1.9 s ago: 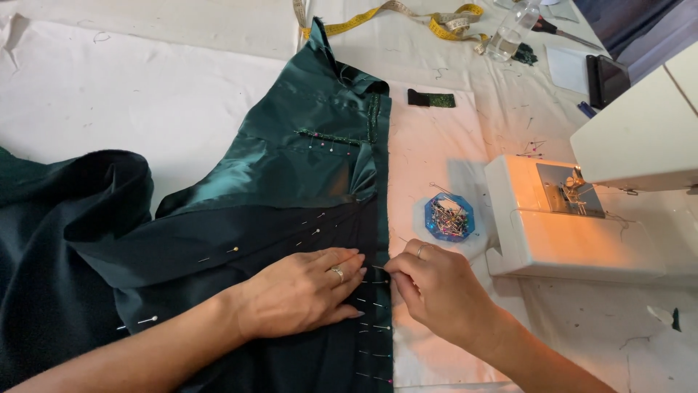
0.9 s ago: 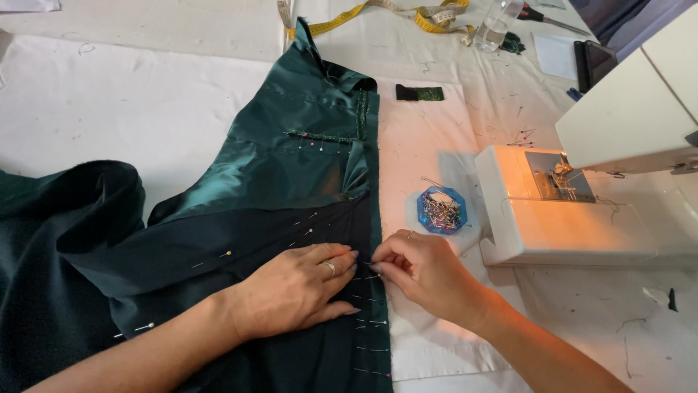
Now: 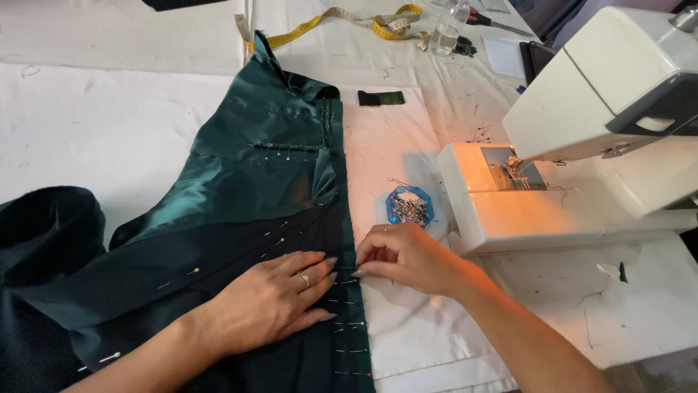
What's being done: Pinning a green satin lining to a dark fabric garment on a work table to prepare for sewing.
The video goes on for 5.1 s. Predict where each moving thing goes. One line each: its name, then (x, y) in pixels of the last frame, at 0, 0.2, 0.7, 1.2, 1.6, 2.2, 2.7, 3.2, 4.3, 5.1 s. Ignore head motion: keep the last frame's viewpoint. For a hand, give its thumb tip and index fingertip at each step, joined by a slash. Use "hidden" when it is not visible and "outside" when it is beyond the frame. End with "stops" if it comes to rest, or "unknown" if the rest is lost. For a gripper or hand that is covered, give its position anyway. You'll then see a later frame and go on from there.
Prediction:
sewing pin: (350, 269) (349, 268) (377, 239) (388, 246) (389, 248) (356, 241) (350, 251) stops
left hand: (330, 317)/(335, 277) (330, 317)/(333, 278) (331, 316)/(333, 277) (367, 255)/(369, 235) (376, 247)/(370, 246) (334, 259)/(340, 243) (337, 284)/(322, 262) (338, 283)/(310, 267) (336, 284)/(330, 260) (334, 287)/(326, 259)
right hand: (357, 270)/(361, 266) (354, 264)/(364, 260) (397, 253)/(397, 242) (393, 249)/(402, 247) (398, 253)/(403, 250) (368, 234)/(359, 235) (365, 242)/(368, 252) (364, 249)/(368, 258) (363, 248)/(369, 255) (369, 255)/(364, 260)

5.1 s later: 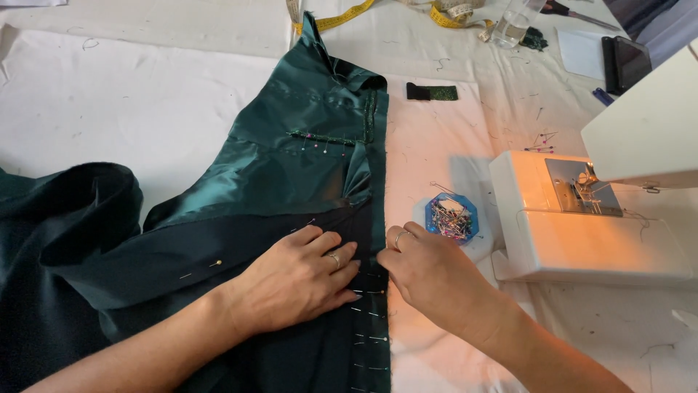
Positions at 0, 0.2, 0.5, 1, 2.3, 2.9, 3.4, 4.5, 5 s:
dark garment with green satin lining: (254, 225) (254, 225) (254, 225) (254, 225) (254, 225) (254, 225) (254, 225) (245, 278) (250, 305)
sewing pin: (374, 261) (373, 261) (375, 260) (371, 262) (376, 264) (367, 263) (371, 369) stops
left hand: (359, 297)/(352, 265) (360, 299)/(354, 264) (360, 300)/(351, 264) (357, 303)/(345, 267) (358, 303)/(350, 266) (358, 305)/(350, 269) (360, 329)/(352, 270) (343, 381)/(356, 331) outside/(365, 367)
right hand: (399, 265)/(394, 270) (395, 270)/(393, 271) (392, 270)/(384, 267) (387, 261)/(379, 266) (383, 269)/(390, 257) (370, 266)/(399, 247) (433, 330)/(411, 309) outside unknown

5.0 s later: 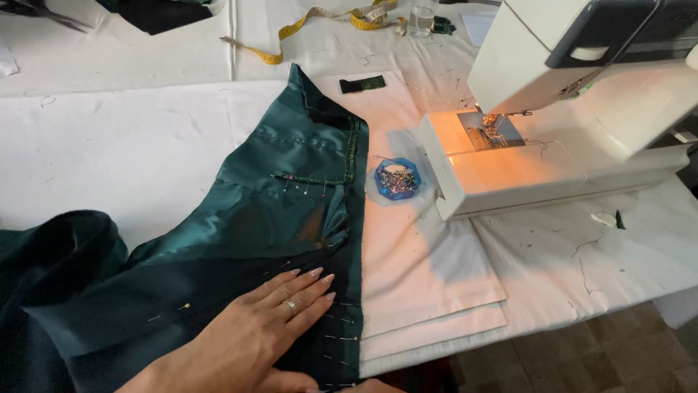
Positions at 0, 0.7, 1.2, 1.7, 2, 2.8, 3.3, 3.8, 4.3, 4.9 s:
dark garment with green satin lining: (226, 265) (219, 267) (189, 326) (188, 314) (207, 300) (207, 300) (207, 300) (207, 300) (217, 306) (215, 307)
left hand: outside/(334, 298) (207, 203)/(201, 221) (150, 273)/(133, 302) (154, 267)/(134, 279) (151, 252)/(128, 247) (398, 195)/(395, 183) (381, 186)/(382, 181) (313, 280)/(305, 264) (323, 276)/(297, 243) (301, 299)/(272, 295)

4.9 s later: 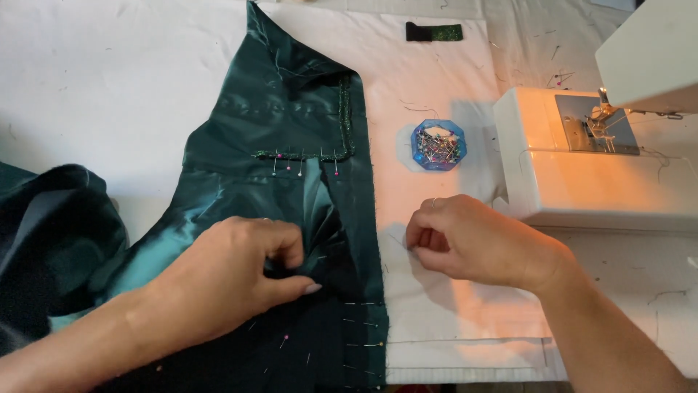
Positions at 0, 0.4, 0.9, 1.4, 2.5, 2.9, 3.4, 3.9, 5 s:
sewing pin: (399, 241) (409, 250) (399, 255) (378, 270) (370, 274) (371, 278) (372, 284) stops
left hand: (310, 287)/(278, 278) (321, 265)/(295, 254) (333, 273)/(323, 241) (366, 271)/(367, 282) (363, 357)/(353, 287) (364, 357)/(354, 289) (365, 357)/(355, 294) (370, 353)/(354, 295) (371, 358)/(353, 305)
right hand: (419, 253)/(413, 257) (422, 258)/(426, 263) (407, 255)/(413, 255) (388, 276)/(386, 263) (376, 271)/(376, 270) (378, 274)/(376, 273) (381, 278)/(384, 281) (395, 293)/(384, 289) (389, 277)/(392, 287)

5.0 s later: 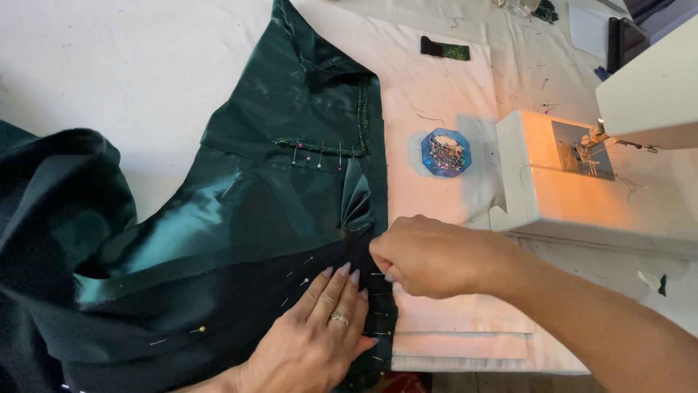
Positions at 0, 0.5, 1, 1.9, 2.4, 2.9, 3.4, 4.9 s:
sewing pin: hidden hidden hidden hidden hidden (453, 160) (456, 150) (400, 245)
left hand: (380, 344)/(365, 294) (376, 343)/(362, 295) (374, 343)/(360, 294) (366, 320)/(380, 290) (366, 321)/(379, 291) (363, 322)/(379, 292) (362, 328)/(380, 291) (359, 250)/(341, 208)
right hand: (399, 269)/(402, 279) (389, 277)/(392, 284) (373, 281)/(380, 273) (478, 147)/(462, 145) (462, 153)/(457, 160) (463, 156)/(460, 162) (485, 145)/(479, 157) (416, 245)/(407, 245)

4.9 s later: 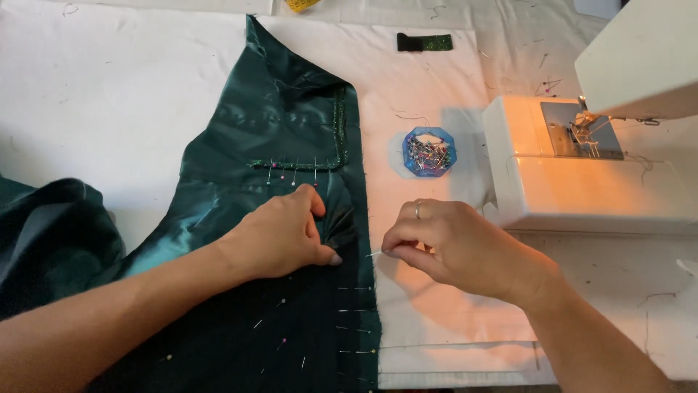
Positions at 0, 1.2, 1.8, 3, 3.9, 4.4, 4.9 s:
sewing pin: (376, 254) (361, 266) (360, 266) (358, 268) (357, 269) (351, 270) (349, 271)
left hand: (338, 262)/(321, 221) (326, 255)/(313, 231) (357, 353)/(349, 290) (346, 384)/(348, 293) (343, 380)/(343, 296) (342, 382)/(343, 295) (342, 379)/(345, 300)
right hand: (392, 253)/(385, 254) (376, 265)/(375, 266) (379, 266)/(385, 270) (383, 272)/(380, 274) (376, 276)/(367, 272) (366, 275)/(358, 275) (361, 275)/(357, 274)

